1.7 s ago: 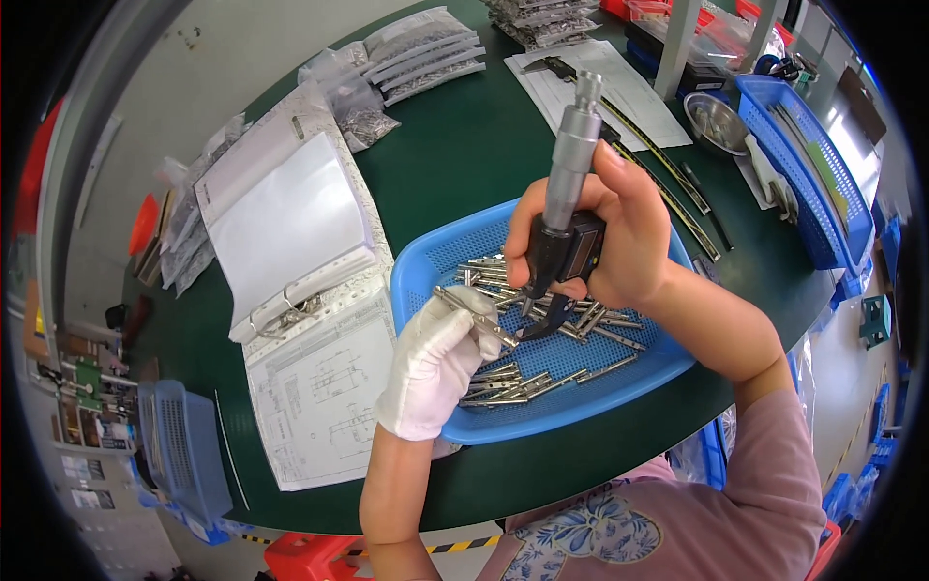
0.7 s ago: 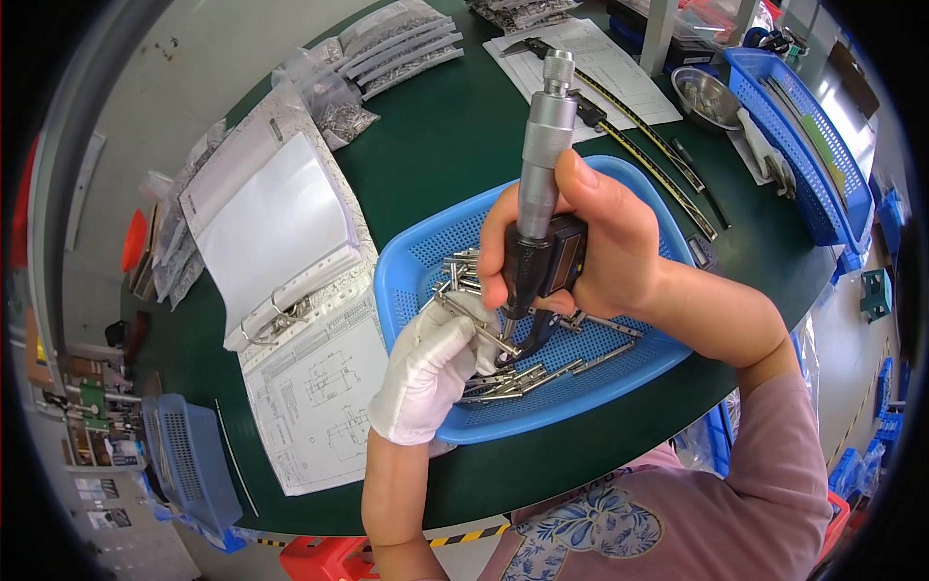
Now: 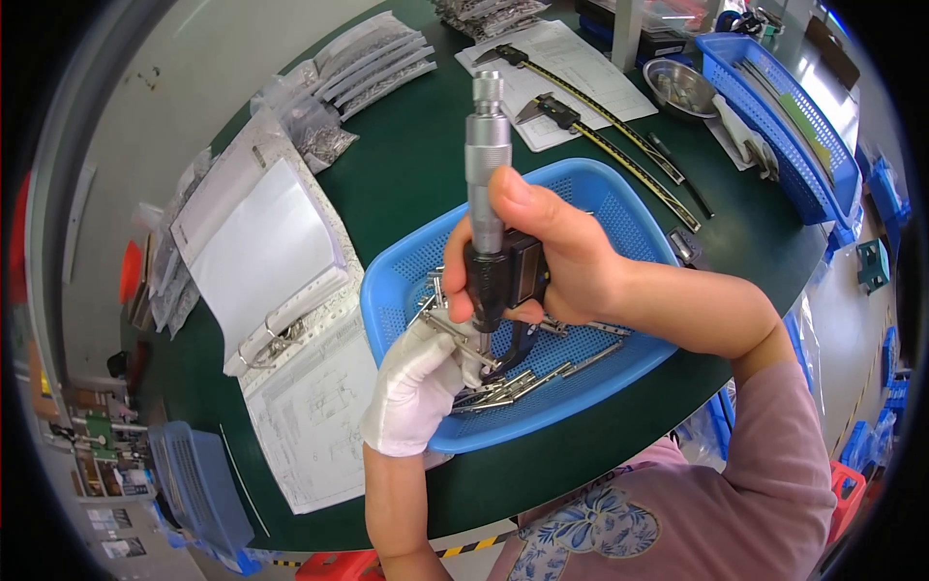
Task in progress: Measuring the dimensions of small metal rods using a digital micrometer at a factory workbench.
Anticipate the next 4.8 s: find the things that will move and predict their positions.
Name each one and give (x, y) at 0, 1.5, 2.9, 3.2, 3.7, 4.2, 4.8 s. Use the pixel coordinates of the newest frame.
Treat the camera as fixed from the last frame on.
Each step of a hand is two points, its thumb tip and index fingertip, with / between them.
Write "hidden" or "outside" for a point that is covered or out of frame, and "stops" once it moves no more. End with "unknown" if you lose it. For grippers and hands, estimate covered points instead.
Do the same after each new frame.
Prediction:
black digital micrometer with silver thimble: (493, 244) (486, 250) (481, 248) (496, 229) (533, 220) (519, 219) (514, 192)
small metal rod: (463, 343) (473, 352) (474, 344) (481, 317) (519, 324) hidden hidden
left hand: (442, 326)/(468, 313) (425, 315)/(459, 315) (454, 326)/(456, 293) (524, 353)/(439, 270) (550, 356)/(509, 269) (520, 330)/(517, 319) (419, 287)/(416, 287)
right hand: (504, 158)/(454, 286) (494, 168)/(450, 287) (485, 173)/(446, 280) (502, 164)/(458, 248) (556, 135)/(498, 235) (527, 135)/(493, 228) (538, 101)/(470, 200)

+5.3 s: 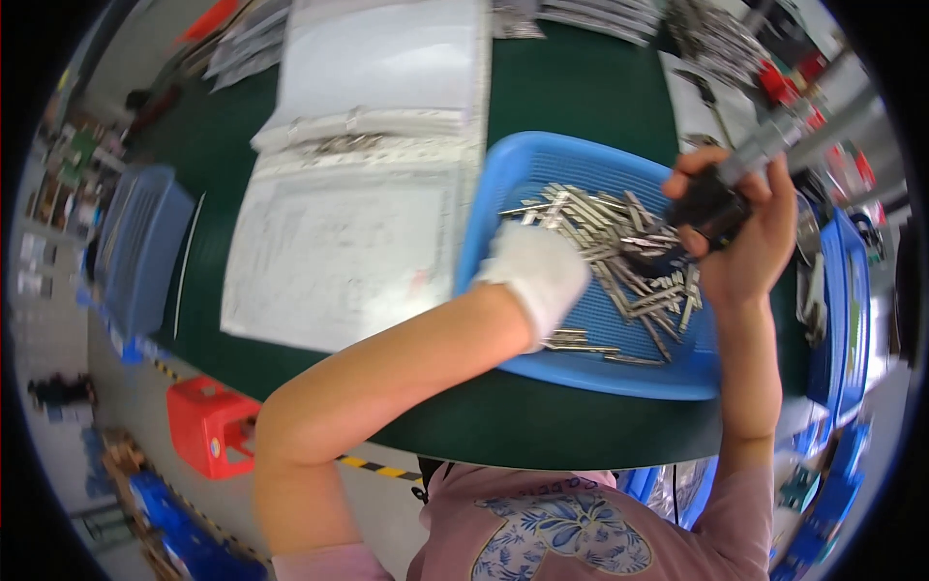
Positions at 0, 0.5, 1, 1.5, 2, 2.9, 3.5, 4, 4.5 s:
black digital micrometer with silver thimble: (718, 186) (732, 175) (712, 195) (728, 226) (713, 233) (697, 210) (695, 210) (695, 216) (702, 210)
small metal rod: hidden hidden (625, 267) (607, 307) (608, 317) (588, 301) stops
left hand: (538, 289)/(541, 286) (598, 242)/(596, 242) (606, 216)/(611, 240) (597, 237)/(594, 264) (604, 251)/(597, 280) (585, 235)/(587, 252) (588, 248)/(584, 269) (591, 246)/(586, 266) (586, 238)/(585, 262)
right hand: (780, 154)/(689, 158) (786, 145)/(713, 142) (754, 157)/(687, 177) (783, 178)/(691, 214) (773, 179)/(664, 222) (753, 162)/(640, 207) (749, 155)/(637, 203) (744, 164)/(651, 206) (750, 163)/(654, 208)

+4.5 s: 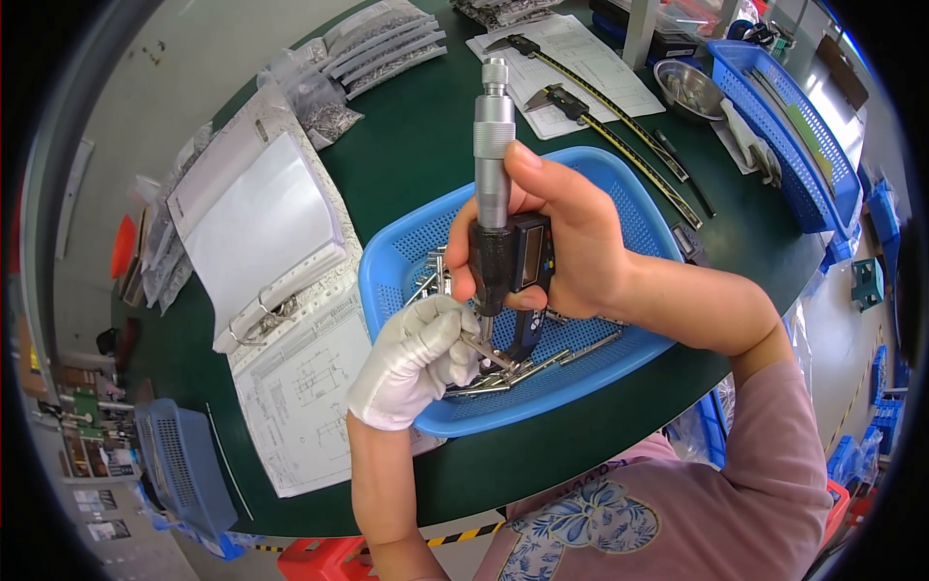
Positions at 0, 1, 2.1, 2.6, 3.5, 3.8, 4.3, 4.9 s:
black digital micrometer with silver thimble: (499, 229) (496, 222) (503, 219) (447, 278) (522, 184) (514, 181) (710, 77) (729, 198)
small metal rod: (486, 350) (477, 348) (474, 326) (511, 312) (500, 298) (493, 287) (460, 301) (424, 315)
left hand: (447, 307)/(465, 320) (441, 301)/(456, 312) (441, 291)/(472, 284) (476, 272)/(504, 305) (463, 258)/(492, 284) (472, 261)/(490, 276) (441, 291)/(449, 298) (402, 295)/(422, 307)
right hand: (517, 139)/(458, 264) (527, 124)/(449, 252) (519, 127)/(459, 249) (569, 135)/(538, 202) (559, 108)/(525, 120) (547, 108)/(513, 126) (752, 33)/(697, 24) (701, 158)/(707, 171)

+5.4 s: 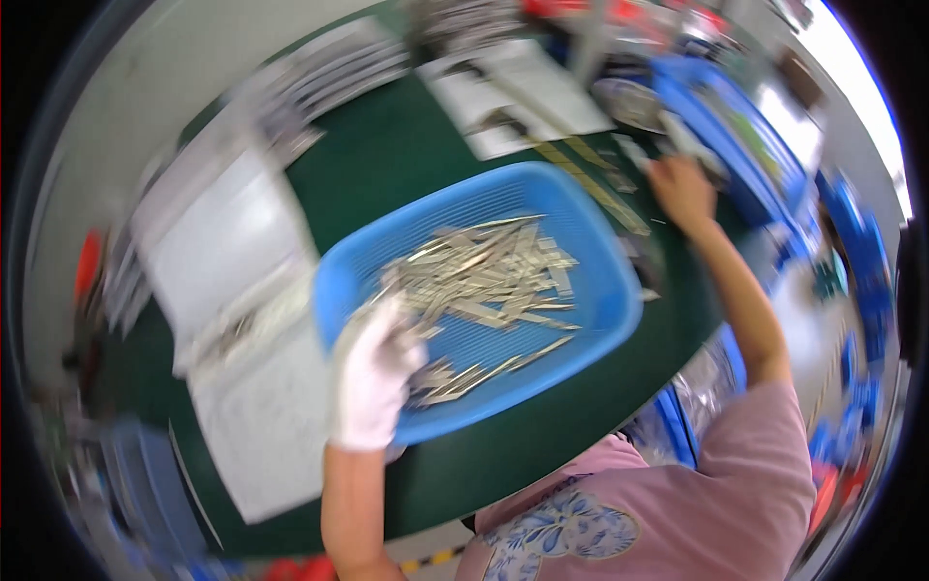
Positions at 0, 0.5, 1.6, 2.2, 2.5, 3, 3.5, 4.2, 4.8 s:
black digital micrometer with silver thimble: (649, 163) hidden (655, 192) stops
grey digital micrometer with blue buttons: (643, 267) hidden (669, 191) (391, 284) (404, 270) (432, 258) stops
small metal rod: (392, 320) (412, 305) (399, 320) (384, 304) (377, 312) (391, 329) (389, 335) stops
left hand: (377, 311)/(391, 314) (411, 292)/(439, 308) (381, 304)/(414, 305) (392, 289)/(400, 288) (379, 302)/(393, 298) (389, 327)/(401, 320) (393, 334)/(399, 325) unknown
right hand: (651, 166)/(662, 171) (640, 255)/(632, 224) (688, 161)/(670, 158) (454, 125)/(423, 208) (470, 135)/(433, 221) (468, 154)/(419, 257) (453, 164)/(406, 264) (452, 167)/(403, 267) (440, 175)/(397, 273)

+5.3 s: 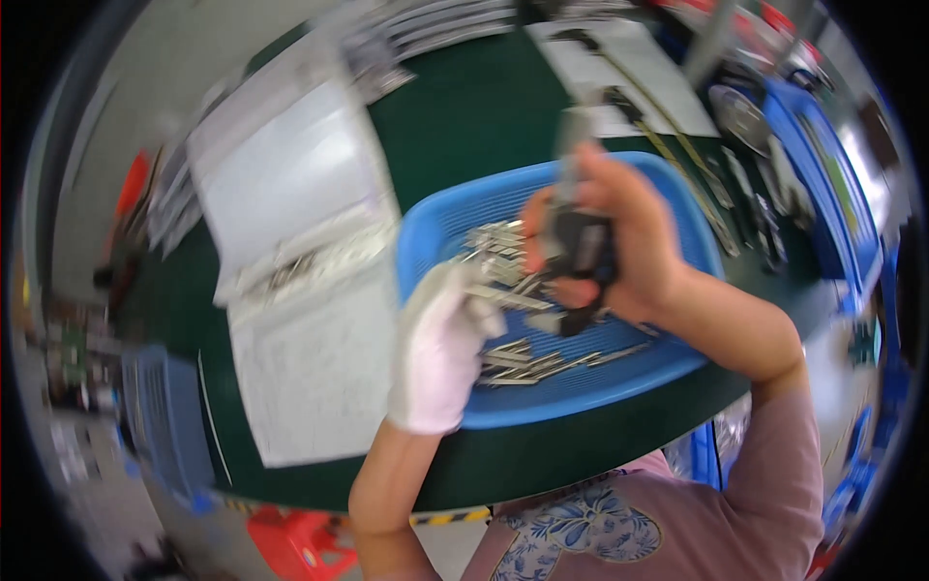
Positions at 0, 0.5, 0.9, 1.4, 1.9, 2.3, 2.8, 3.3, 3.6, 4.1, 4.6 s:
grey digital micrometer with blue buttons: (578, 243) (607, 224) (608, 222) (604, 226) (593, 234) (584, 240) (575, 229) (639, 176) (626, 183) (585, 241) (577, 243)
small metal rod: (501, 296) (513, 278) (509, 277) (509, 280) (509, 277) hidden hidden hidden (546, 238) (530, 274) (514, 308)
left hand: (455, 271)/(487, 278) (512, 261)/(538, 277) (515, 261)/(541, 281) (511, 262)/(541, 282) (513, 261)/(543, 281) (503, 279)/(529, 289) (494, 264)/(522, 274) (557, 161)/(576, 157) (525, 212)/(552, 231) (466, 265)/(499, 279) (469, 278)/(499, 289)
right hand: (592, 143)/(538, 231) (621, 134)/(572, 198) (618, 141)/(573, 196) (611, 150)/(567, 198) unknown

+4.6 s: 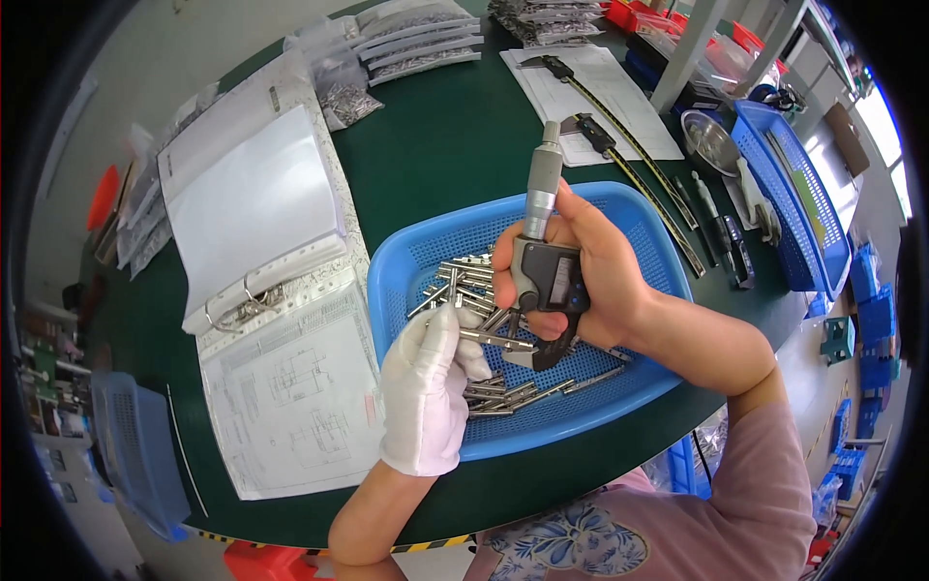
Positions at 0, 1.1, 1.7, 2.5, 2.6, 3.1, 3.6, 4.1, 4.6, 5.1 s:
small metal rod: (486, 338) (495, 343) (501, 347) (502, 347) (506, 344) (502, 339) (512, 346) (512, 345) (522, 354) (524, 350)
left hand: (440, 311)/(470, 320) (448, 318)/(479, 323) (460, 321)/(486, 327) (459, 320)/(488, 326) (459, 317)/(489, 322) (449, 314)/(475, 312) (457, 320)/(480, 317) (458, 319)/(479, 320) (465, 326)/(481, 331) (469, 326)/(482, 331)
right hand: (565, 176)/(504, 259) (552, 185)/(494, 264) (547, 184)/(492, 274) (546, 183)/(496, 277) (552, 179)/(499, 274) (561, 175)/(498, 266) (567, 179)/(496, 266) (556, 180)/(495, 270) (566, 178)/(495, 260) (566, 178)/(495, 266)

